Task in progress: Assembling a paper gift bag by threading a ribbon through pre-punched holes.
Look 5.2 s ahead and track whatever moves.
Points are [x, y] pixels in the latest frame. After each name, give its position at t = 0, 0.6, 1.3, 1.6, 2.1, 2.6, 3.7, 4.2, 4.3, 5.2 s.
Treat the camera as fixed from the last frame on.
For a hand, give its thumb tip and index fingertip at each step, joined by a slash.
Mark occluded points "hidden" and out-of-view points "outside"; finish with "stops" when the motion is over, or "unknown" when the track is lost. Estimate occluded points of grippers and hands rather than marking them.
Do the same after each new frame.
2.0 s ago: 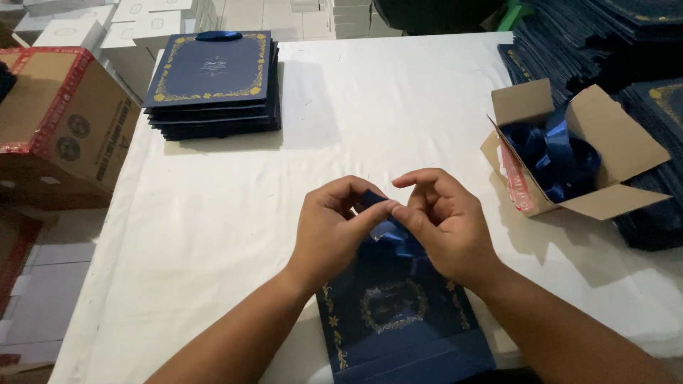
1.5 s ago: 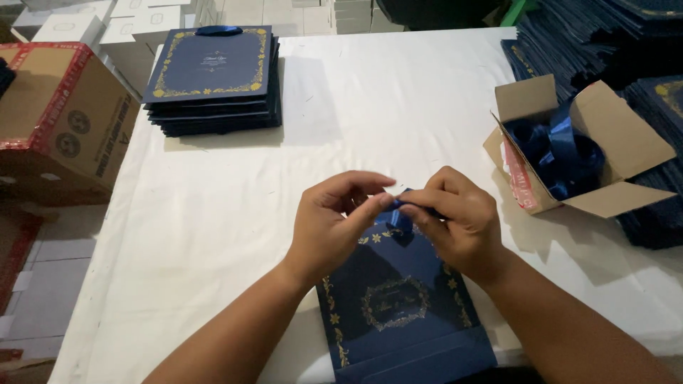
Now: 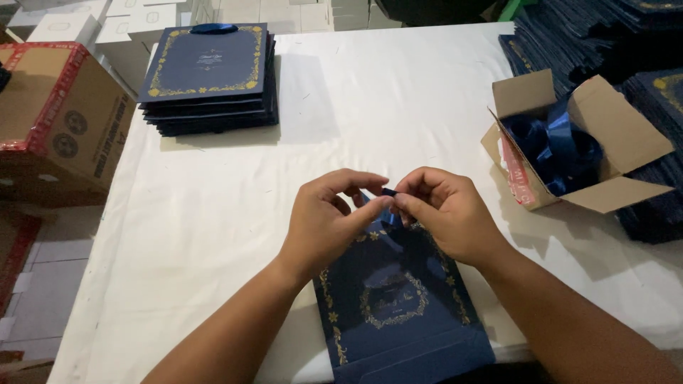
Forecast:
navy paper gift bag with gold print: [397, 301] [397, 301] [397, 301] [397, 301] [397, 301] [397, 301] [423, 265] [417, 265] [417, 265] [414, 270]
blue satin ribbon: [390, 211] [393, 218] [394, 218] [391, 221] [388, 217] [392, 219] [422, 169] [424, 173] stops
left hand: [388, 200]/[386, 182] [388, 206]/[390, 197] [379, 215]/[386, 211] [382, 215]/[388, 210] [380, 207]/[384, 210] [383, 195]/[390, 207] [370, 216]/[368, 221] [361, 223]/[376, 219] [361, 234]/[379, 223] [357, 238]/[372, 228]
right hand: [397, 198]/[393, 197] [394, 201]/[393, 197] [400, 187]/[386, 201] [393, 200]/[390, 208] [392, 197]/[389, 202] [391, 205]/[391, 205] [377, 228]/[379, 230] [376, 232]/[380, 232] [377, 233]/[379, 234] [368, 240]/[378, 247]

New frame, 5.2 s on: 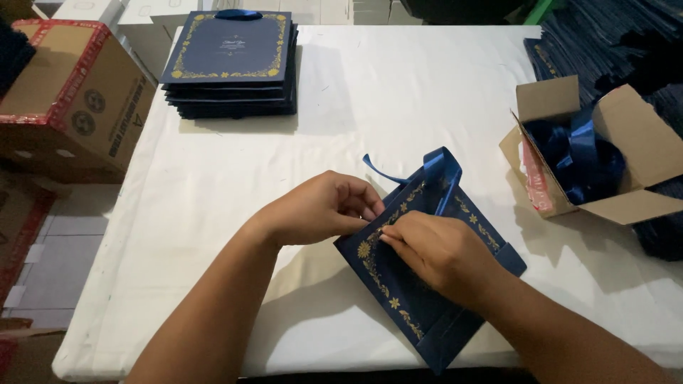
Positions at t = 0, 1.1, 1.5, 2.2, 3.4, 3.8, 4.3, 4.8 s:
navy paper gift bag with gold print: [429, 267] [430, 268] [436, 272] [415, 294] [411, 252] [382, 291] [398, 303] [392, 305]
blue satin ribbon: [442, 174] [443, 177] [446, 179] [359, 212] [399, 195] [402, 232] [394, 237] [385, 245]
left hand: [372, 231]/[388, 223] [375, 233]/[390, 221] [370, 236]/[389, 223] [320, 162]/[324, 144] [353, 164]/[347, 167] [359, 180]/[350, 187] [365, 173]/[361, 180] [366, 196]/[346, 207]
right hand: [384, 234]/[393, 242] [388, 242]/[392, 246] [378, 253]/[377, 221] [364, 279]/[377, 211] [440, 175]/[426, 157] [418, 203]/[433, 198] [416, 183]/[423, 180] [404, 194]/[438, 213]

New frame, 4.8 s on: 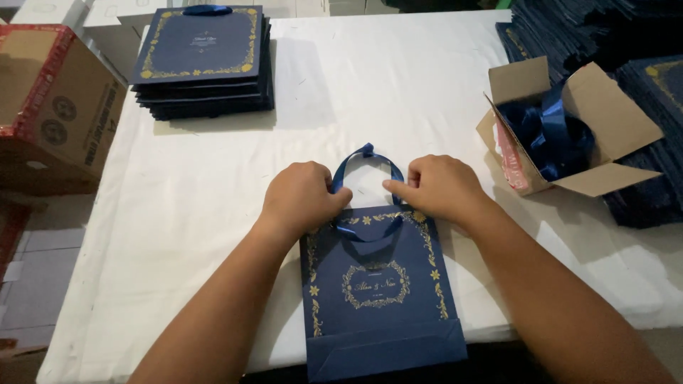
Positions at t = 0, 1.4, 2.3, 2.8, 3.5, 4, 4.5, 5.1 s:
navy paper gift bag with gold print: [379, 290] [391, 289] stops
blue satin ribbon: [369, 233] [375, 218] stops
left hand: [347, 186]/[328, 198] [347, 172]/[338, 173] [358, 127]/[359, 128] [368, 129]/[372, 130] [353, 127]/[353, 125] [357, 129]/[356, 126] [358, 147]/[362, 131] [353, 135]/[358, 131]
right hand: [385, 181]/[419, 198] [395, 168]/[395, 165] [363, 132]/[365, 139] [365, 132]/[371, 142] [355, 148]/[364, 146] [357, 133]/[360, 138] [356, 144]/[358, 148] [355, 150]/[357, 147]

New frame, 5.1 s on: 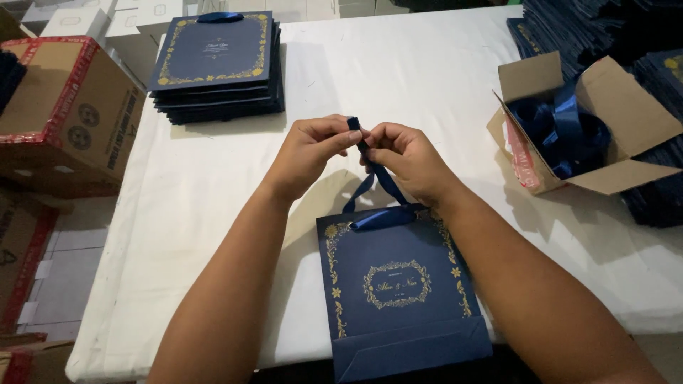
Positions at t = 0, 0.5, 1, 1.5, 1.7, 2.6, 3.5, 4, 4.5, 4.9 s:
navy paper gift bag with gold print: [400, 290] [391, 280] [387, 258] [386, 228] [384, 223] [376, 227] [372, 235] [373, 234] [376, 233] [382, 228]
blue satin ribbon: [382, 213] [371, 203] [359, 174] [361, 151] [371, 131] [362, 152] [360, 157] [360, 156] [366, 158] [372, 150]
left hand: [360, 136]/[365, 132] [346, 116]/[351, 120] [329, 110]/[332, 117] [338, 104]/[341, 106] [353, 113]/[352, 103] [351, 159]/[355, 108] [356, 152]/[353, 69] [354, 142]/[357, 75] [363, 148]/[360, 79] [363, 130]/[352, 93]
right hand: [362, 151]/[364, 149] [355, 161]/[373, 147] [365, 170]/[371, 164] [380, 147]/[372, 156] [373, 142]/[375, 145] [361, 155]/[363, 166] [373, 153]/[367, 164] [361, 152]/[362, 160] [367, 152]/[365, 138] [378, 139]/[379, 134]

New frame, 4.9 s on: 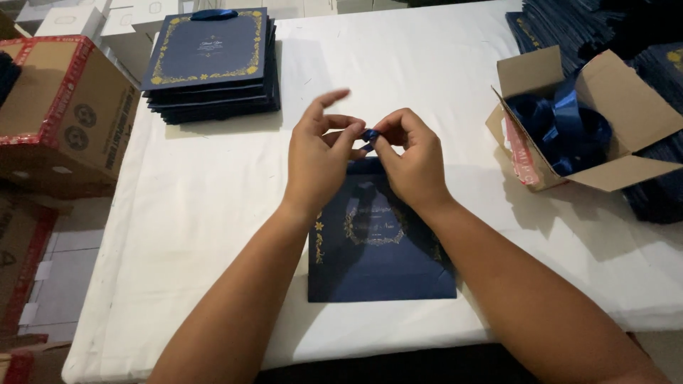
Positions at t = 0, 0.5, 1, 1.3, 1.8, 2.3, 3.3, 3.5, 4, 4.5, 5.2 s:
navy paper gift bag with gold print: [380, 227] [380, 229] [377, 233] [375, 236] [380, 236] [380, 235] [383, 239] [393, 246] [395, 248] [397, 254] [393, 255]
blue satin ribbon: [368, 147] [372, 147] [365, 152] [358, 154] [362, 156] [363, 154] [367, 141] [367, 135] [370, 138] [368, 138] [382, 152]
left hand: [359, 127]/[347, 89] [370, 138]/[371, 124] [358, 135]/[361, 137] [354, 127]/[357, 128] [356, 127]/[359, 125] [353, 134]/[353, 120] [357, 129]/[364, 120] [357, 127]/[364, 120] [359, 132]/[364, 123] [357, 129]/[360, 92] [381, 143]/[389, 144]
right hand: [375, 136]/[375, 132] [377, 136]/[379, 135] [361, 142]/[366, 139] [361, 155]/[362, 139] [371, 150]/[372, 143] [366, 144]/[364, 130] [375, 138]/[364, 143] [375, 131]/[364, 142] [376, 137]/[363, 142] [372, 133]/[362, 145] [380, 123]/[378, 124]

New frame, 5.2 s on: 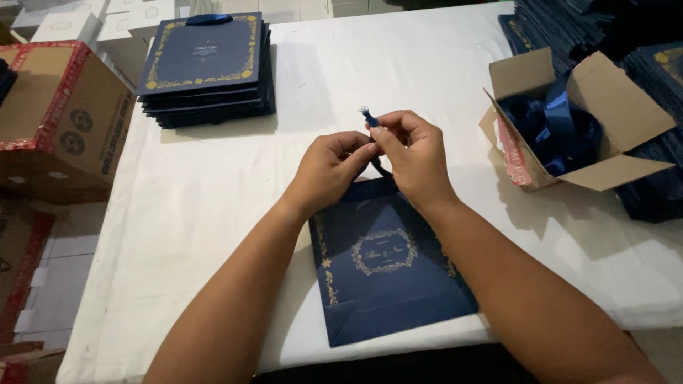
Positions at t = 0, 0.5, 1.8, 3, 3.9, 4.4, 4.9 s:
navy paper gift bag with gold print: [387, 257] [388, 257] [389, 258] [463, 301] [455, 266] [465, 270] [471, 155]
blue satin ribbon: [376, 155] [380, 171] [377, 177] [469, 289] [432, 281] [443, 246] [374, 95]
left hand: [374, 146]/[382, 147] [378, 149]/[383, 152] [374, 159]/[379, 163] [394, 360]/[435, 344] [420, 321]/[413, 304] [408, 289]/[411, 230] [351, 128]/[348, 119]
right hand: [373, 127]/[371, 127] [377, 137]/[377, 133] [396, 149]/[397, 151] [479, 305]/[465, 253] [475, 303]/[467, 240] [609, 310]/[637, 238] [470, 236]/[466, 230]

